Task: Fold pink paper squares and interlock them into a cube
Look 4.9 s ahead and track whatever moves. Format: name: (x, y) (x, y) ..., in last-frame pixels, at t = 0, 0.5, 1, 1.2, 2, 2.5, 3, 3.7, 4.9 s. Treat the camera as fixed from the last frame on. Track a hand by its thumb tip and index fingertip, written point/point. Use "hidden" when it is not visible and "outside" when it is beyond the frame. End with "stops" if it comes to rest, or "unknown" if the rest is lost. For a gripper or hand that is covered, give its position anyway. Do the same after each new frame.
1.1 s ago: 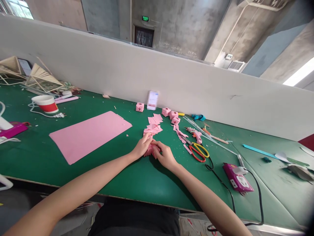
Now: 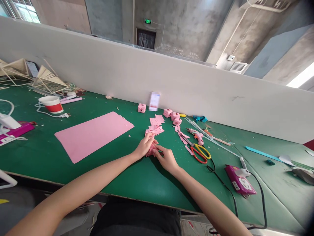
folded pink paper piece: hidden hidden hidden hidden hidden (159, 128) (162, 127) (162, 146) (153, 152)
right hand: (154, 150)/(150, 146) (153, 152)/(149, 147) (152, 151)/(147, 147) (152, 151)/(149, 145) (161, 148)/(154, 145) (160, 126)/(160, 124) (161, 130)/(162, 126) (166, 145)/(165, 142) (152, 151)/(152, 146)

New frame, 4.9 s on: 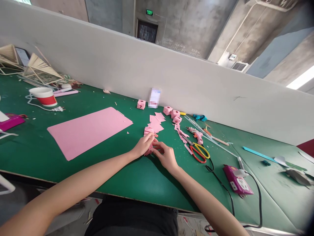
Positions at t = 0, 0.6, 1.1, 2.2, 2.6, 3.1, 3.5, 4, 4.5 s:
folded pink paper piece: hidden hidden hidden (157, 129) (159, 150) (154, 150) hidden hidden hidden
right hand: (152, 150)/(151, 145) (152, 151)/(149, 147) (161, 143)/(159, 144) (156, 133)/(159, 131) (162, 151)/(160, 152) (154, 153)/(151, 152) (153, 150)/(151, 153) (147, 132)/(146, 124) (153, 128)/(155, 128)

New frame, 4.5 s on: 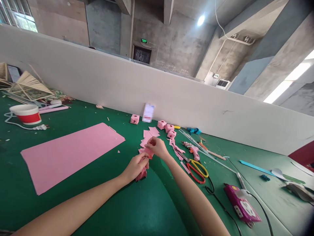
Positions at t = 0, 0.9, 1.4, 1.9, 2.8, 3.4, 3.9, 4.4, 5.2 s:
stack of folded pink paper pieces: (142, 173) (142, 172) (141, 173) (141, 173) (142, 175) (144, 173) (141, 175) (132, 159) (135, 161)
folded pink paper piece: (149, 151) (154, 163) hidden hidden hidden hidden hidden hidden hidden
folded pink paper piece: hidden hidden hidden hidden (146, 148) (156, 161) hidden hidden hidden
left hand: (148, 158)/(150, 161) (148, 156)/(150, 155) (150, 156)/(150, 156) (150, 158)/(151, 156) (150, 159)/(151, 159) (148, 158)/(148, 151) (150, 159)/(151, 154) (141, 151)/(140, 148) unknown
right hand: (146, 144)/(148, 145) (156, 164)/(154, 159) (145, 178)/(143, 167) (146, 176)/(143, 168) (148, 154)/(144, 149) (155, 160)/(157, 160) (148, 175)/(143, 172) (154, 166)/(151, 162) (157, 151)/(159, 146)

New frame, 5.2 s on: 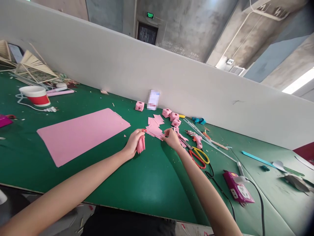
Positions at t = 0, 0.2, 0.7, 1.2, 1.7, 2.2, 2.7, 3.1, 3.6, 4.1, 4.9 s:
stack of folded pink paper pieces: (141, 145) (142, 146) (145, 148) (144, 149) (143, 150) (145, 148) (145, 148) (144, 153) (144, 156) (145, 156) (145, 151)
folded pink paper piece: (161, 136) (161, 139) (155, 143) (147, 148) hidden hidden hidden hidden hidden hidden hidden
right hand: (161, 138)/(164, 133) (161, 141)/(165, 133) (156, 143)/(156, 140) (150, 147)/(148, 142) (148, 150)/(152, 142) (149, 150)/(150, 140) (151, 148)/(150, 141) (147, 156)/(151, 145) (146, 163)/(148, 144) (143, 166)/(146, 146) (137, 166)/(150, 135)

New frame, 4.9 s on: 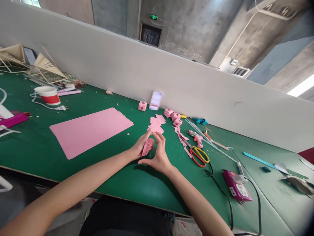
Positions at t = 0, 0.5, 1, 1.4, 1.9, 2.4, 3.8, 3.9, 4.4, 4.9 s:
stack of folded pink paper pieces: (147, 147) (146, 150) (146, 146) (147, 144) (146, 147) (148, 149) (147, 156) (147, 156) (146, 149) (143, 147)
left hand: (152, 128)/(156, 138) (150, 129)/(155, 140) (143, 125)/(152, 131) (146, 125)/(152, 137) (147, 125)/(153, 137) (150, 127)/(153, 142) (149, 146)/(158, 140) (149, 146)/(159, 141) (146, 135)/(154, 134) (144, 124)/(152, 128)
right hand: (139, 161)/(152, 133) (142, 160)/(145, 140) (145, 153)/(153, 136) (140, 158)/(148, 139) (140, 158)/(149, 143) (138, 161)/(143, 145) (146, 161)/(143, 159) (147, 161)/(143, 160) (141, 158)/(150, 152) (146, 152)/(146, 144)

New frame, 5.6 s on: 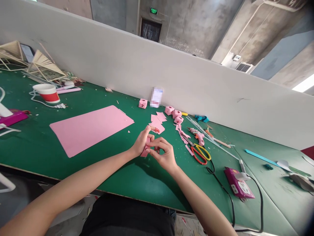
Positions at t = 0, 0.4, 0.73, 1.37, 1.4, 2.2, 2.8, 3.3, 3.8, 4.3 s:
stack of folded pink paper pieces: (146, 148) (148, 145) (149, 146) (153, 139) (155, 138) (154, 132) (159, 152) (156, 138) (156, 139) (156, 141)
left hand: (149, 125)/(157, 132) (147, 126)/(154, 130) (149, 129)/(156, 132) (152, 127)/(155, 125) (153, 127)/(155, 124) (161, 139)/(158, 125) (161, 164)/(170, 151) (162, 146)/(161, 130) (163, 146)/(160, 131) (165, 149)/(161, 130)
right hand: (146, 151)/(147, 147) (149, 150)/(152, 155) (148, 152)/(152, 156) (159, 143)/(162, 151) (160, 142)/(164, 150) (162, 140)/(161, 147) (161, 157)/(151, 142) (158, 141)/(161, 137) (161, 138)/(159, 139) (162, 139)/(161, 143)

